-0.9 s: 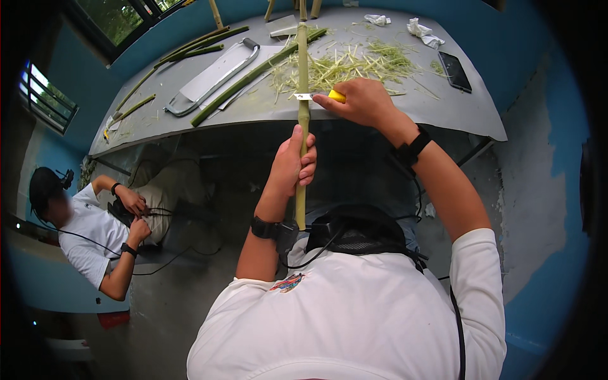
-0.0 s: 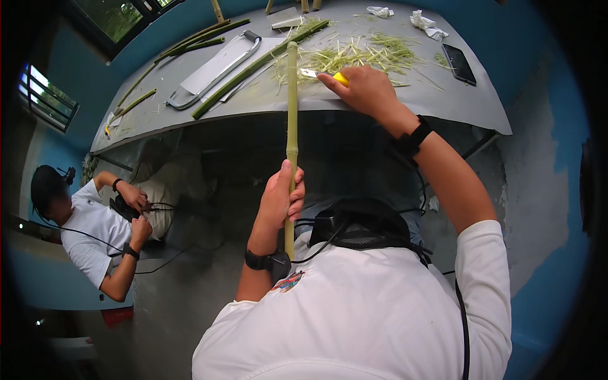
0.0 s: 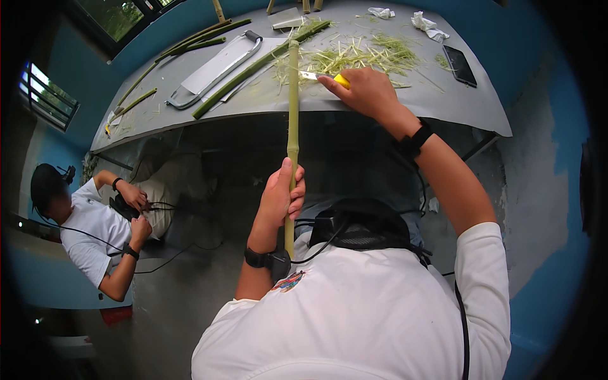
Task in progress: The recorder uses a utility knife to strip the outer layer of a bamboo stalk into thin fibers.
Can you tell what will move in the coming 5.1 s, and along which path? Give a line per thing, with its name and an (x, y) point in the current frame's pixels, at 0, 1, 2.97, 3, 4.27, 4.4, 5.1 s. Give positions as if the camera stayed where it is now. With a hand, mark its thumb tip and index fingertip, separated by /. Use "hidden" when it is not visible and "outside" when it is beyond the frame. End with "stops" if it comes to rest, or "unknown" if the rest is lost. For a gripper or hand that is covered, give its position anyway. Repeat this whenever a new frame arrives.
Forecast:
pale green scraped bamboo stalk: (293, 148) (303, 143) (303, 110) (305, 109) (299, 139) (299, 141) (301, 124)
left hand: (285, 159)/(299, 181) (295, 150)/(307, 175) (294, 108)/(309, 124) (296, 106)/(310, 123) (291, 143)/(298, 166) (290, 147)/(297, 171) (294, 119)/(302, 143)
right hand: (320, 83)/(351, 92) (319, 80)/(349, 87) (317, 92)/(349, 94) (317, 93)/(349, 94) (314, 86)/(347, 94) (315, 87)/(346, 94) (314, 95)/(347, 97)

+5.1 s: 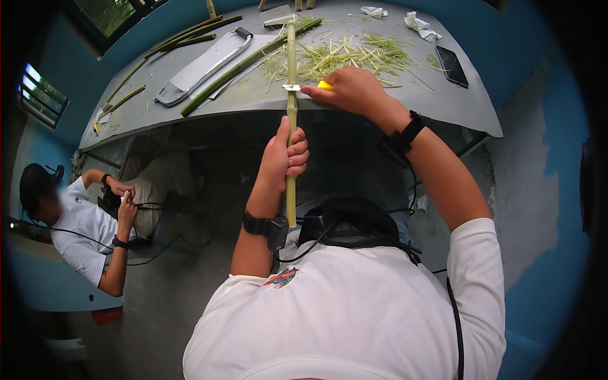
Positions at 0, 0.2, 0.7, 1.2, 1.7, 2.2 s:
pale green scraped bamboo stalk: (292, 122) (292, 128) (291, 146) (292, 106) (295, 125) (291, 118)
yellow-handled utility knife: (320, 86) (321, 84) (328, 75) (322, 84) stops
left hand: (285, 117)/(292, 141) (285, 125)/(291, 150) (281, 151)/(287, 177) (286, 103)/(294, 126) (290, 119)/(296, 145) (287, 116)/(294, 139)
right hand: (306, 93)/(338, 96) (306, 91)/(338, 93) (313, 76)/(340, 86) (307, 89)/(338, 94) stops

